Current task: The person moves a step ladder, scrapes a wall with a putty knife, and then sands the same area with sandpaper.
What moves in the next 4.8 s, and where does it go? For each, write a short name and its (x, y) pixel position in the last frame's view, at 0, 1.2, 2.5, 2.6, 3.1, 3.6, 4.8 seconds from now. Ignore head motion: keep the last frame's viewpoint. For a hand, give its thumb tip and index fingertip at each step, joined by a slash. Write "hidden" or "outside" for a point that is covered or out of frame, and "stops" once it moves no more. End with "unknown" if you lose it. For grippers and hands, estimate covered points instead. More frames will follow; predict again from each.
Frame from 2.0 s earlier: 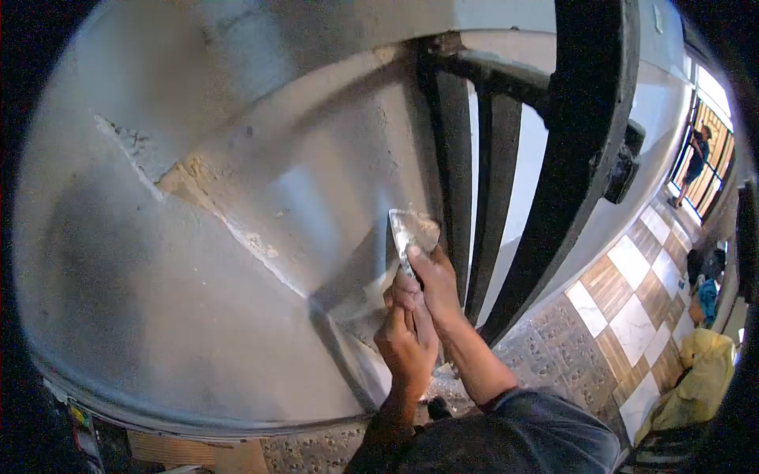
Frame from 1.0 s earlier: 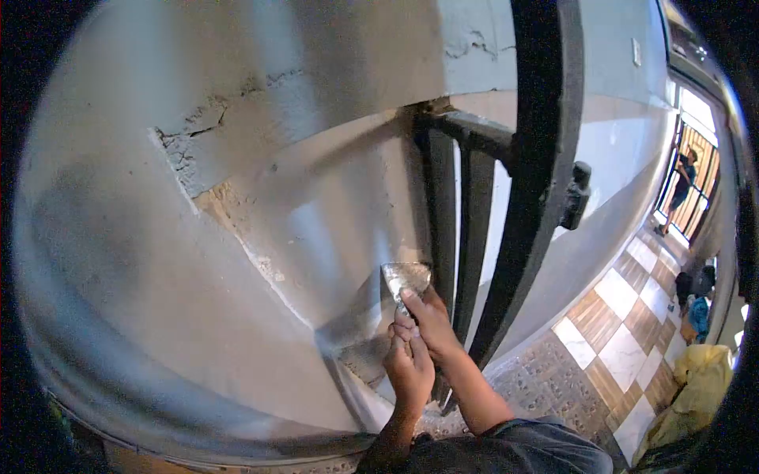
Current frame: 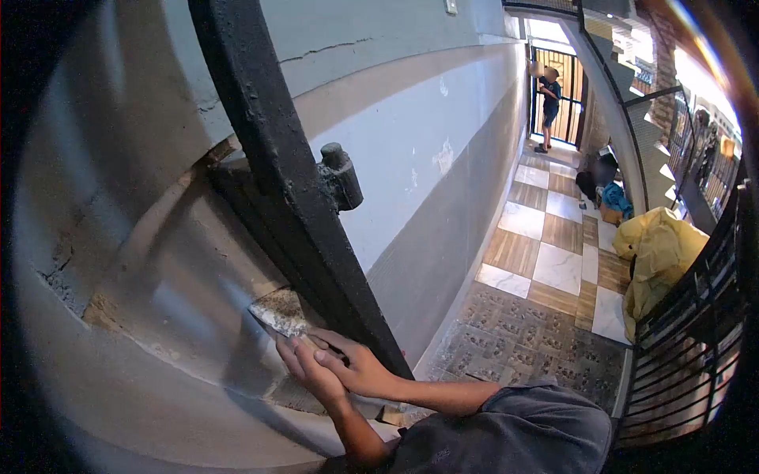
metal putty knife with wooden handle: (288, 322) (314, 350) (313, 335) (316, 332) (308, 335) (303, 346) (274, 320)
left hand: (293, 341)/(282, 329) (297, 366)/(296, 351) (322, 376)/(305, 370) (349, 395)/(332, 381) outside (400, 462)/(418, 449) (280, 315)/(281, 331)
right hand: (322, 354)/(315, 335) (331, 365)/(323, 371) (325, 333)/(322, 354) (327, 330)/(317, 349) (321, 334)/(324, 359) (312, 341)/(314, 367) (304, 339)/(296, 338)

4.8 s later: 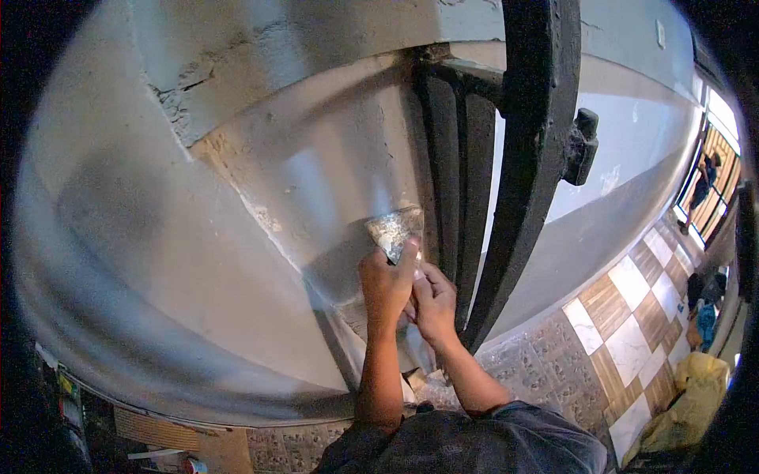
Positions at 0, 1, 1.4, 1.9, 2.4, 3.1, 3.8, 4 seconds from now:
left hand: (413, 242)/(400, 256) (423, 245)/(431, 243) (423, 246)/(427, 244) (424, 244)/(426, 242) (424, 236)/(422, 235) (425, 226)/(428, 230) (425, 239)/(427, 233) (430, 228)/(428, 224)
right hand: (417, 275)/(408, 270) (422, 279)/(419, 277) (425, 280)/(422, 277) (423, 283)/(419, 286) (423, 273)/(418, 278) (424, 264)/(417, 268) (423, 276)/(417, 284) (425, 264)/(420, 271)

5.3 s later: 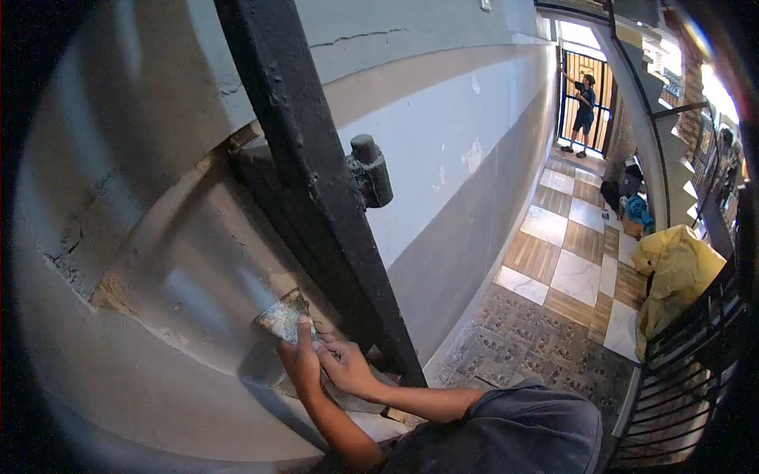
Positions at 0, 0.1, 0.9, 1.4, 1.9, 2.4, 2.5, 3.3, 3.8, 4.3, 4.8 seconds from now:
metal putty knife with wooden handle: (291, 324) (290, 324) (291, 323) (291, 323) (291, 323) (291, 323) (291, 322) (292, 320) (292, 321) (290, 306) (297, 315)
left hand: (301, 316)/(310, 322) (301, 318)/(309, 326) (302, 318)/(312, 326) (303, 316)/(318, 328) (301, 316)/(317, 330) (300, 315)/(314, 329) (299, 315)/(314, 327) (305, 315)/(306, 318) (305, 315)/(313, 317) (299, 295)/(309, 298) (310, 306)/(313, 304)
right hand: (317, 345)/(312, 343) (318, 347)/(314, 345) (317, 350)/(313, 351) (318, 347)/(316, 352) (320, 344)/(319, 355) (319, 349)/(316, 346) (320, 349)/(316, 347) (320, 345)/(321, 334) (326, 345)/(323, 339) (323, 322)/(323, 334) (325, 337)/(322, 334)

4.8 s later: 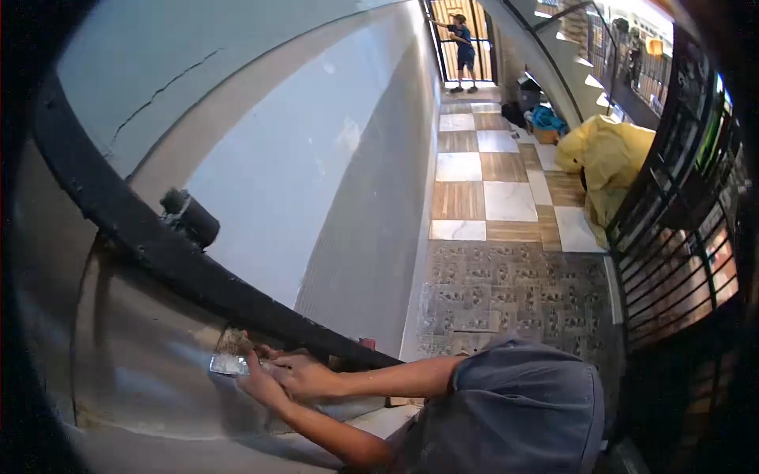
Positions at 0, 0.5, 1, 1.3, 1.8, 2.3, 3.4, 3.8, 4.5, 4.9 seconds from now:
metal putty knife with wooden handle: (237, 359) (237, 361) (245, 352) (239, 349) (234, 355) (234, 358) (228, 367) (222, 365) (210, 355) (208, 354)
left hand: (244, 345)/(248, 343) (244, 347)/(256, 348) (248, 343)/(251, 344) (243, 339)/(239, 337) (230, 338)/(237, 337) (233, 341)/(242, 342) (233, 350)/(233, 361) (226, 350)/(226, 355) (224, 349)/(224, 345) (220, 341)/(219, 344)
right hand: (268, 369)/(268, 367) (269, 374)/(263, 369) (280, 373)/(281, 372) (275, 364)/(274, 361) (263, 361)/(263, 361) (267, 366)/(268, 368) (262, 376)/(252, 367) (252, 374)/(251, 370) (248, 375)/(250, 377) (246, 372)/(250, 376)

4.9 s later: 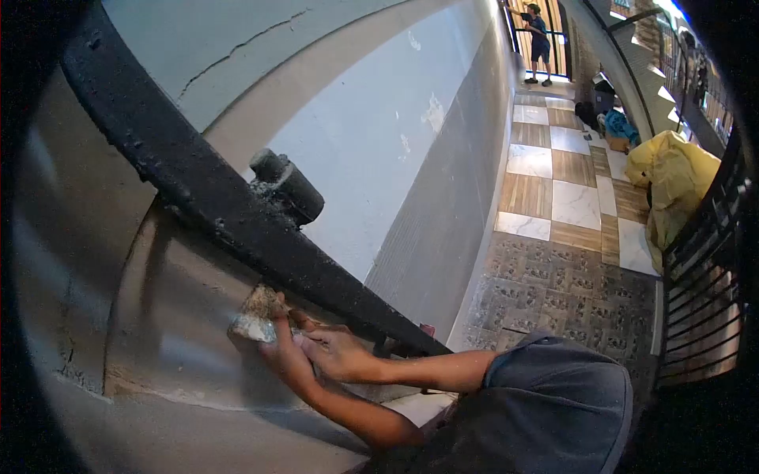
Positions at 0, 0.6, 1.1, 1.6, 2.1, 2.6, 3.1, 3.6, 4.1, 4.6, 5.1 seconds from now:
metal putty knife with wooden handle: (267, 322) (269, 326) (278, 324) (275, 321) (290, 325) (282, 319) (285, 319) (307, 331) (315, 350) (355, 360) (362, 357)
left hand: (283, 311)/(279, 313) (281, 308)/(277, 305) (287, 309)/(298, 305) (281, 303)/(287, 299) (293, 307)/(298, 306) (287, 301)/(285, 298) (291, 304)/(296, 298) (308, 324)/(315, 315) (313, 350)/(326, 341) (332, 381)/(342, 370) (326, 383)/(329, 371)
right hand: (306, 347)/(308, 350) (315, 349)/(304, 333) (322, 343)/(320, 343) (311, 334)/(312, 338) (325, 340)/(322, 338) (319, 332)/(322, 331) (320, 330)/(324, 330) (339, 341)/(342, 352) (349, 362)/(354, 368) (378, 381)/(376, 372) (381, 379)/(388, 372)

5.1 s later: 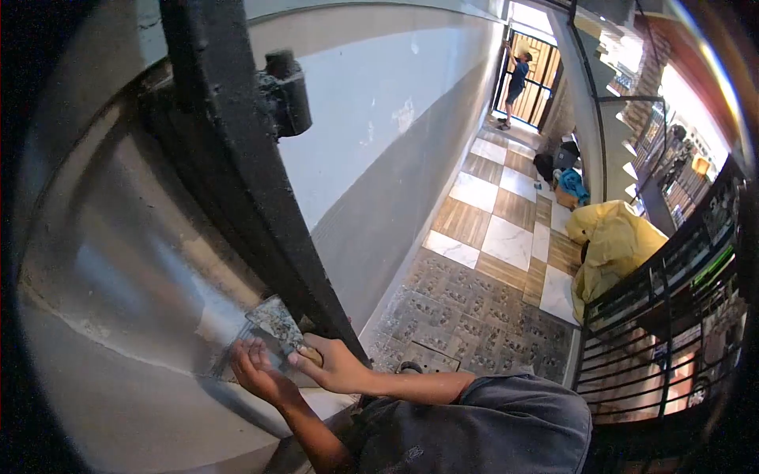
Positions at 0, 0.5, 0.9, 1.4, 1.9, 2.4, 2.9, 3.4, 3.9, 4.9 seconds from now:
metal putty knife with wooden handle: (279, 329) (276, 330) (282, 332) (288, 328) (231, 289) (219, 282) (212, 296) (204, 283) (201, 282) (200, 298)
left hand: (236, 352)/(240, 340) (241, 342)/(242, 333) (244, 336)/(242, 329) (254, 329)/(252, 322) (232, 302)/(247, 298) (218, 286)/(217, 288) (209, 292)/(213, 296) (208, 294)/(215, 301) (203, 275)/(221, 280) (203, 291)/(207, 291)
right hand: (295, 356)/(303, 351) (294, 354)/(301, 354) (296, 348)/(303, 354) (307, 347)/(312, 347) (264, 316)/(253, 316) (244, 309)/(230, 307) (237, 313)/(228, 320) (239, 311)/(237, 323) (236, 301)/(245, 322) (227, 316)/(229, 326)

